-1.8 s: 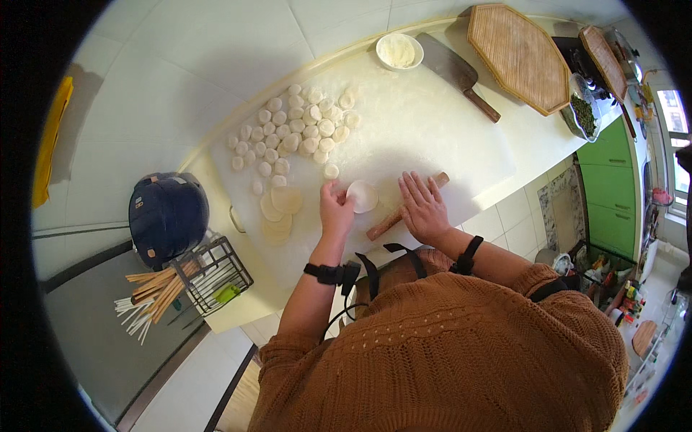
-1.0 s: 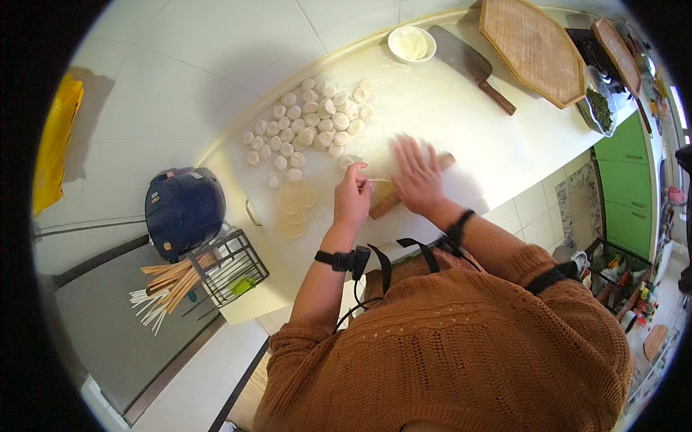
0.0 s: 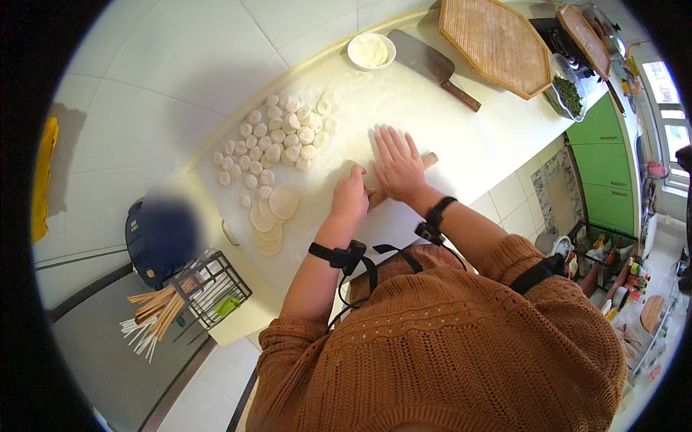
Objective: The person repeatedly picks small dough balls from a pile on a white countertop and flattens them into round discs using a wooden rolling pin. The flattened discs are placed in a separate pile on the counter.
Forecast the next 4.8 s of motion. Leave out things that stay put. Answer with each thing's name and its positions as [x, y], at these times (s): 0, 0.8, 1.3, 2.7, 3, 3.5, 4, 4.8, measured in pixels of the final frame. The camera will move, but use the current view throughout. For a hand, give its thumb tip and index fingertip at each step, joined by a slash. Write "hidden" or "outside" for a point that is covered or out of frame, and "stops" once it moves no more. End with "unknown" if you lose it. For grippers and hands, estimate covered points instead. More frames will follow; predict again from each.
wooden rolling pin: [398, 184] [393, 178] [391, 175] [390, 168] [402, 197] [397, 192] [395, 185] [406, 190]
white dough piece: [368, 183] [358, 183] [356, 180] [355, 174] [357, 189] [362, 191] [360, 188] [314, 193]
left hand: [362, 188]/[360, 172] [360, 187]/[348, 170] [356, 184]/[347, 165] [353, 179]/[338, 155] [342, 190]/[322, 171] [347, 187]/[327, 166] [348, 187]/[332, 167] [297, 160]/[282, 145]
right hand: [383, 168]/[381, 136] [368, 160]/[372, 131] [365, 154]/[371, 123] [365, 150]/[372, 123] [392, 194]/[395, 161] [389, 184]/[391, 153] [382, 177]/[386, 147] [405, 188]/[407, 160]

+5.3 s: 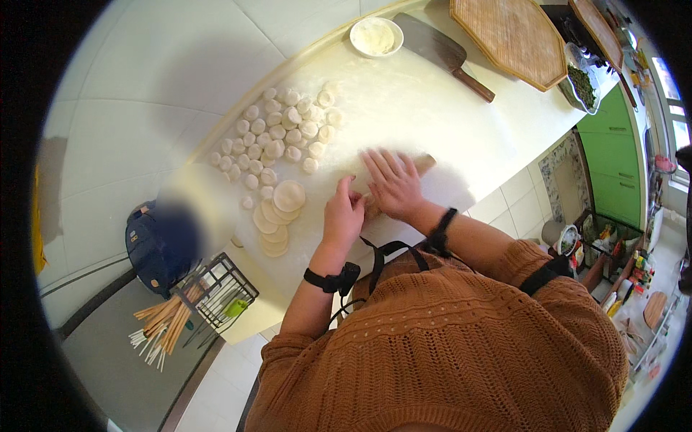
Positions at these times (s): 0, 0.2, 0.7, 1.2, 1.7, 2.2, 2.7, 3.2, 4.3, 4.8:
wooden rolling pin: [396, 188] [389, 182] [384, 183] [394, 200] [439, 115] [449, 115] stops
white dough piece: [360, 195] [356, 182] [348, 184] [358, 196] [314, 220] [316, 224] stops
bunch of small dough pieces: hidden hidden hidden hidden hidden hidden [315, 155] [391, 95] stops
left hand: [361, 200]/[352, 178] [358, 189]/[351, 167] [348, 187]/[341, 169] [348, 195]/[340, 176] [306, 221]/[305, 206] [314, 226]/[307, 215] stops
right hand: [371, 182]/[368, 152] [359, 172]/[359, 139] [356, 161]/[359, 128] [382, 197]/[379, 168] [450, 130]/[454, 116] [354, 118]/[352, 102] [327, 181]/[309, 169] [354, 128]/[343, 109] [366, 151]/[349, 144] [362, 187]/[353, 180]

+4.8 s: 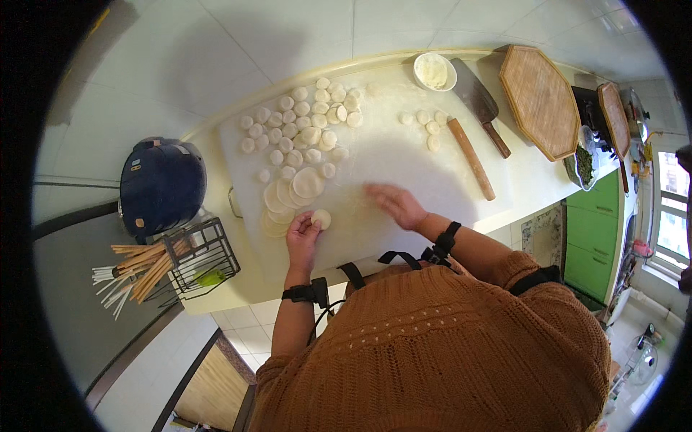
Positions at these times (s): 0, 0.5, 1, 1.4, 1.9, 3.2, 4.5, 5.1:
wooden rolling pin: [471, 159] [471, 159] [437, 201] [404, 201] [408, 195] [410, 203] [409, 217] [408, 215]
white dough piece: [320, 220] [335, 214] [367, 205] [379, 194] [377, 191] [373, 197] [361, 189] [312, 186]
left hand: [317, 222]/[311, 211] [333, 216]/[328, 202] [363, 203]/[355, 189] [377, 195]/[369, 181] [374, 192]/[366, 178] [362, 192]/[351, 175] [349, 179]/[340, 166] [303, 188]/[291, 179]
right hand: [375, 198]/[366, 189] [435, 183]/[436, 170] [449, 203]/[448, 193] [386, 175]/[393, 147] [390, 172]/[398, 144] [395, 187]/[402, 159] [400, 216]/[405, 187] [407, 220]/[412, 192]

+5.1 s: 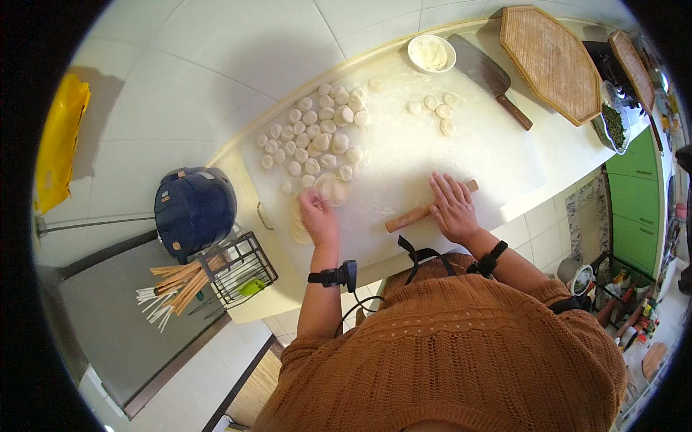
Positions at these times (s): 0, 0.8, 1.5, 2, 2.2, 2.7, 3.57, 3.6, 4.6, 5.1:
wooden rolling pin: [431, 206] [435, 185] [441, 206] [443, 206] [432, 173] [431, 175] [428, 179] [429, 181] stops
white dough piece: [345, 173] [409, 180] [407, 194] [409, 189] [404, 171] [399, 175] stops
left hand: [326, 193]/[314, 186] [403, 185]/[404, 167] [396, 196]/[387, 179] [394, 190]/[385, 169] [401, 177]/[393, 155] [392, 181]/[390, 160] [395, 185]/[389, 164] [394, 183]/[391, 163] [394, 174]/[394, 157] [387, 176]/[385, 157]
right hand: [435, 211]/[435, 181] [415, 164]/[419, 131] [435, 201]/[436, 171] [439, 202]/[441, 172] [411, 148]/[417, 121] [413, 154]/[423, 125] [421, 173]/[423, 143] [419, 169]/[422, 140] [415, 160]/[421, 129] [415, 166]/[422, 136]

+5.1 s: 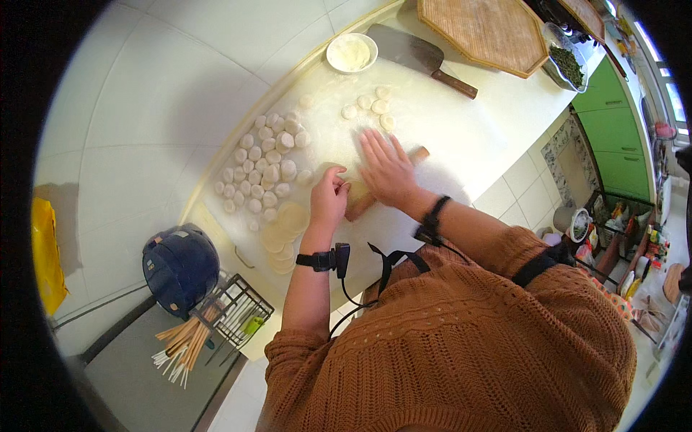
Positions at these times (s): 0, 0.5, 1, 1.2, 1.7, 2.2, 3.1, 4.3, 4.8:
wooden rolling pin: [387, 184] [388, 188] [415, 197] [412, 198] [407, 198] [412, 204] [403, 153] stops
white dough piece: [353, 186] [347, 201] [293, 209] stops
white dough piece: [305, 177] [305, 177] [310, 172] [366, 189] [371, 197] [364, 201] [331, 226] stops
left hand: [345, 186]/[338, 169] [330, 199]/[314, 181] [318, 179]/[307, 163] [367, 189]/[365, 173] [360, 199]/[350, 182] [359, 202]/[351, 179] [325, 227]/[319, 215] stops
right hand: [367, 169]/[365, 138] [368, 175]/[368, 142] [426, 190]/[419, 165] [413, 191]/[405, 162] [392, 193]/[391, 160] [411, 216]/[402, 194] [350, 62]/[343, 57] [398, 117]/[397, 104] [352, 78]/[349, 72]

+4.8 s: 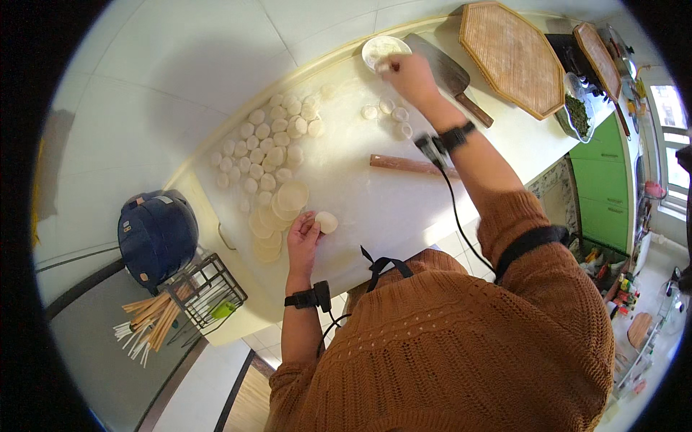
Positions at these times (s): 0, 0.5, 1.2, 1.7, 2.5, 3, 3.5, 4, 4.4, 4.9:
wooden rolling pin: [414, 166] [408, 164] [388, 227] [397, 174] [386, 206] [388, 211] [390, 217] [385, 205] [381, 182] [385, 189]
white dough piece: [325, 222] [326, 220] [313, 217] [323, 213] [357, 198] [357, 199] [350, 196] [351, 189] [345, 176] [354, 180]
left hand: [316, 223]/[312, 213] [317, 221]/[313, 209] [303, 219]/[300, 207] [315, 215]/[312, 202] [355, 196]/[349, 177] [349, 193]/[342, 177] [342, 192]/[331, 173] [338, 183]/[327, 165] [343, 171]/[328, 149] [353, 185]/[351, 157]
right hand: [380, 80]/[378, 73] [430, 175]/[427, 161] [404, 230]/[394, 221] [415, 185]/[412, 173] [369, 191]/[373, 158] [377, 195]/[379, 163] [386, 212]/[387, 180] [378, 190]/[387, 159] [354, 146]/[367, 114] [368, 166]/[376, 135]

